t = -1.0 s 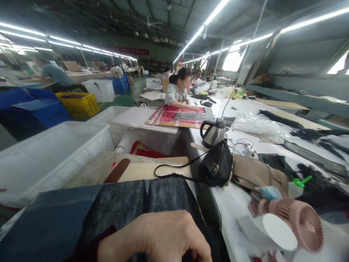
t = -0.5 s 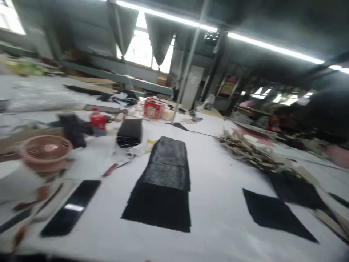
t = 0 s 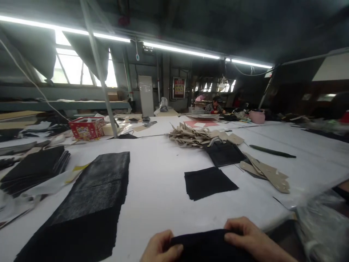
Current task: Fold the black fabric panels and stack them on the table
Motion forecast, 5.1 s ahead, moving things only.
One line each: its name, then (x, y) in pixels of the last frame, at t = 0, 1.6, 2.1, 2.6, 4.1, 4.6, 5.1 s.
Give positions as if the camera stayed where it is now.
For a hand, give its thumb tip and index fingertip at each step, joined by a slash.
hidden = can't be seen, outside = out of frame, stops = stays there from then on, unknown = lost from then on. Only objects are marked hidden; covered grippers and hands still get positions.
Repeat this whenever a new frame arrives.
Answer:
black fabric panel: (203, 246) (207, 182) stops
black fabric panel: (74, 239) (74, 239) (74, 239) (70, 252) hidden hidden (156, 236)
left hand: (185, 248)/(174, 253) (206, 180)/(199, 169) unknown
right hand: (226, 239)/(228, 244) (208, 177)/(205, 170) unknown

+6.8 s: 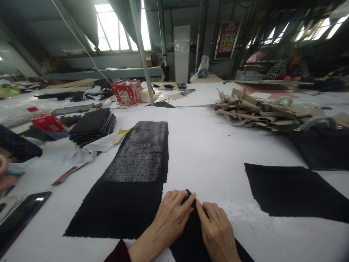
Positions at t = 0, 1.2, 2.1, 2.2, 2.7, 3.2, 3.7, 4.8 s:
black fabric panel: (195, 237) (194, 232) (203, 252) (204, 253) outside outside outside outside
left hand: (190, 208)/(197, 196) (188, 207)/(194, 193) (191, 212)/(200, 200) (191, 212)/(201, 201) (191, 215)/(205, 204) (193, 219)/(209, 208) (199, 223)/(218, 218) (212, 243)/(236, 242)
right hand: (205, 214)/(197, 202) (204, 215)/(196, 202) (213, 220)/(204, 208) (216, 223)/(207, 211) (221, 230)/(211, 218) (234, 244)/(222, 229) (249, 261)/(234, 242) outside

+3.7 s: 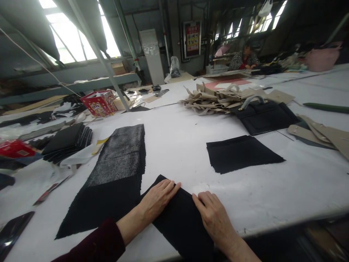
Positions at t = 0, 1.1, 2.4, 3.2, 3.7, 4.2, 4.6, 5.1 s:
left hand: (168, 192)/(182, 185) (178, 202)/(194, 196) (177, 204)/(200, 202) (178, 205)/(200, 202) (188, 210)/(200, 203) (190, 210)/(205, 204) (192, 212)/(205, 205) (193, 214)/(205, 206)
right hand: (200, 204)/(191, 196) (213, 213)/(204, 204) (221, 215)/(211, 201) (218, 217)/(209, 205) (218, 221)/(210, 207) (223, 219)/(212, 208) (221, 215)/(209, 205) (217, 218)/(205, 206)

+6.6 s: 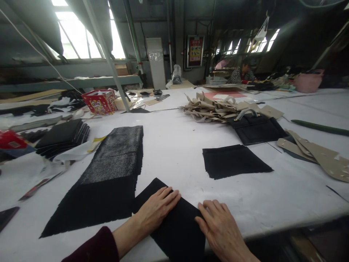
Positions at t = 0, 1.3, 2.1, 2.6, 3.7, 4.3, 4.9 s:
black fabric panel: (173, 220) (215, 195) (231, 166) (236, 161) stops
black fabric panel: (94, 203) hidden hidden (94, 202) (86, 201) (75, 190) (164, 223)
left hand: (169, 207)/(182, 196) (200, 178)/(202, 172) (200, 156)/(199, 152) (118, 189)/(119, 190) unknown
right hand: (198, 216)/(193, 205) (236, 186)/(230, 185) (229, 152)/(230, 143) (179, 176)/(179, 166) (118, 188)/(116, 191) (137, 174)/(133, 184) (176, 212)/(174, 201)

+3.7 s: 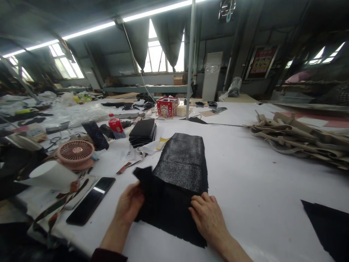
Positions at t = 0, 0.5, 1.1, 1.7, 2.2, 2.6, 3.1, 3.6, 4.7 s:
black fabric panel: (170, 210) (213, 225) outside outside outside (251, 261) (251, 255) (251, 255) outside
right hand: (193, 207)/(191, 210) (229, 209)/(216, 216) outside (254, 242)/(245, 236) (255, 249)/(244, 232) (252, 249)/(241, 230) (251, 247)/(241, 229) (252, 248)/(241, 231) outside/(253, 245)

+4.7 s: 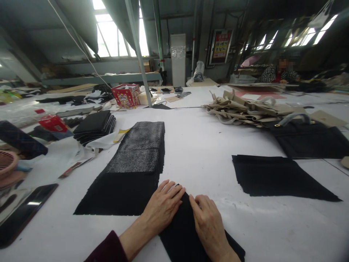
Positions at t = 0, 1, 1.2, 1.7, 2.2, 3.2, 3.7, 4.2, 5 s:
black fabric panel: (188, 233) (195, 246) (197, 250) (201, 255) (204, 258) (209, 259) (205, 253) stops
left hand: (181, 201)/(187, 191) (182, 210)/(195, 198) (185, 211)/(196, 201) (190, 215)/(204, 209) (194, 223)/(212, 219) (202, 236)/(231, 235) (199, 238)/(233, 239) (198, 237)/(232, 241) (211, 250)/(232, 244)
right hand: (197, 205)/(189, 197) (210, 222)/(201, 212) (214, 228)/(204, 216) (224, 239)/(212, 228) (236, 252)/(221, 237) outside/(237, 246) outside/(241, 249) outside/(248, 253) outside/(244, 257)

